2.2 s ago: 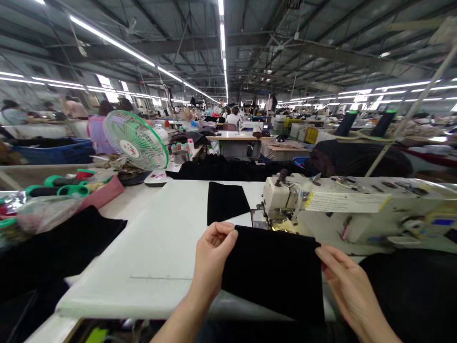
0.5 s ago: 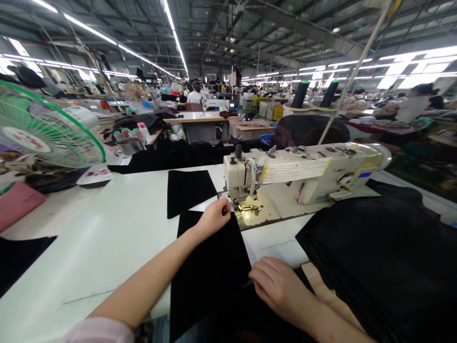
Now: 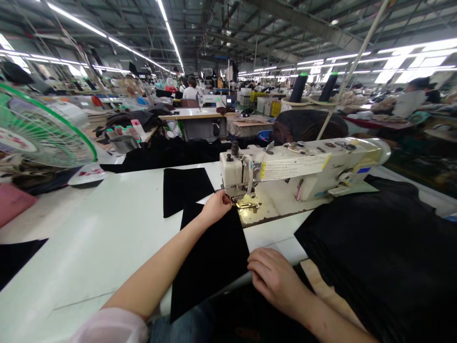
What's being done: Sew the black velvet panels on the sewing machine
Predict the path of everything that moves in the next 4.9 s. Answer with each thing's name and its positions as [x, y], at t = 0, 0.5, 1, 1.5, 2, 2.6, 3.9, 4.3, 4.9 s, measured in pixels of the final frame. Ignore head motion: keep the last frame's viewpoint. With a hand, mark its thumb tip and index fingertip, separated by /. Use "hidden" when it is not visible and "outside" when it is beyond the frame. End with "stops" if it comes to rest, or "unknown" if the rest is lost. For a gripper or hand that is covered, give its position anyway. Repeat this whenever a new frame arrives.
black velvet panel: [211, 255] [209, 237] [204, 202] [202, 192] [180, 188] stops
black velvet panel: hidden hidden hidden [385, 245] [367, 241] outside hidden [211, 296] [214, 260]
left hand: [228, 204]/[229, 203] [235, 275]/[252, 263] [230, 225]/[238, 225] [220, 213]/[218, 199] [198, 211]/[198, 202] [238, 232]/[245, 226] unknown
right hand: [257, 271]/[248, 276] [253, 260]/[242, 259] [242, 220]/[234, 219] [308, 224]/[303, 218] [344, 229]/[347, 235] [286, 261]/[276, 220] unknown

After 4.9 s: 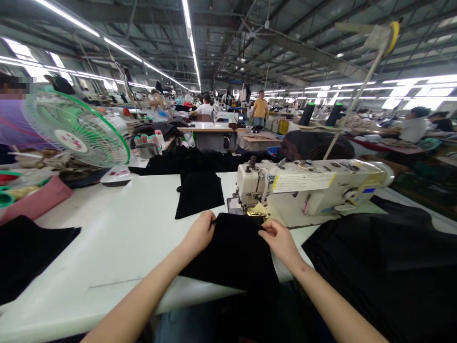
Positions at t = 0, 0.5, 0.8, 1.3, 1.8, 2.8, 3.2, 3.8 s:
black velvet panel: [234, 252] [240, 255] [240, 255] [241, 252] [253, 249] [227, 264] [228, 252] [228, 237]
left hand: [212, 225]/[215, 224] [214, 225]/[216, 223] [213, 222]/[212, 224] [216, 219]/[211, 222] [214, 220]/[203, 218] [236, 216]/[237, 216] [241, 211]/[241, 209] [249, 252]/[256, 252]
right hand: [260, 230]/[262, 229] [280, 230]/[278, 229] [282, 228]/[281, 227] [284, 227]/[285, 225] [285, 223]/[286, 225] [269, 277]/[260, 279] [269, 271]/[261, 276] [271, 275]/[258, 273]

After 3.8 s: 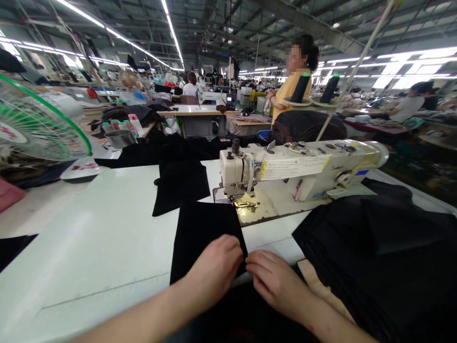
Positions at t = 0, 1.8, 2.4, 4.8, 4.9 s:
black velvet panel: [206, 240] [185, 198] [180, 198] stops
black velvet panel: hidden [371, 247] [312, 326] [222, 317] [227, 295]
left hand: [234, 251]/[242, 249] [188, 199]/[182, 194] [288, 232]/[277, 236] unknown
right hand: [258, 274]/[243, 273] [369, 240]/[370, 245] [356, 243]/[325, 233] outside [287, 306]/[295, 330]

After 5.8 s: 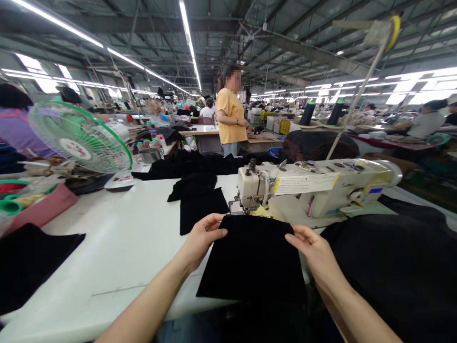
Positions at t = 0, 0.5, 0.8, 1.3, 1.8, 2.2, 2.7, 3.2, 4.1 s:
black velvet panel: [251, 259] [253, 257] [254, 258] [253, 256] [257, 250] [254, 253] [226, 279] [228, 261] [226, 231]
left hand: [230, 233]/[229, 222] [221, 222]/[221, 225] [222, 222]/[219, 225] [222, 220]/[218, 225] [223, 222]/[210, 220] [222, 222]/[206, 223] [245, 224]/[245, 223] [245, 215]/[244, 212] [250, 259]/[258, 255]
right hand: [286, 236]/[286, 230] [297, 232]/[294, 232] [297, 232]/[295, 231] [297, 233]/[297, 232] [298, 227]/[299, 228] [299, 232]/[303, 227] [270, 296]/[264, 297] [272, 280]/[262, 283] [264, 261]/[254, 257]

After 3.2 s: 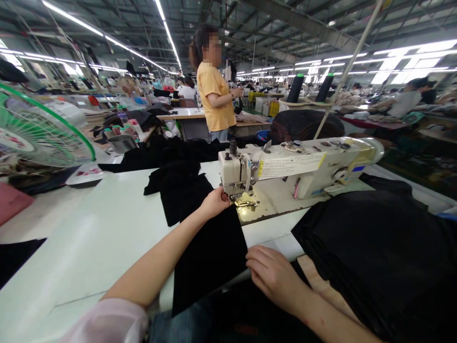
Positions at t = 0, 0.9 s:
black velvet panel: [211, 253] [207, 223]
left hand: [229, 203]/[228, 200] [233, 250]/[241, 244]
right hand: [255, 267]/[245, 272] [248, 249]/[237, 247]

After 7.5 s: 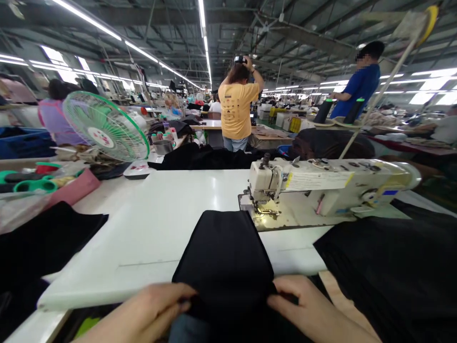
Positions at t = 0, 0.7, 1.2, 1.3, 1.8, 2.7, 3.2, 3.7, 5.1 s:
black velvet panel: [226, 267] [232, 245] [245, 248] [249, 247] [257, 244] [255, 238] [261, 235] [236, 234] [239, 244]
right hand: [266, 293]/[273, 309] [257, 227]/[261, 230] [279, 228]/[278, 223] [287, 225]/[284, 221] [297, 219]/[296, 216] [296, 220]/[296, 219] [301, 216]/[300, 217] [288, 240]/[293, 230] [278, 266]/[269, 266]

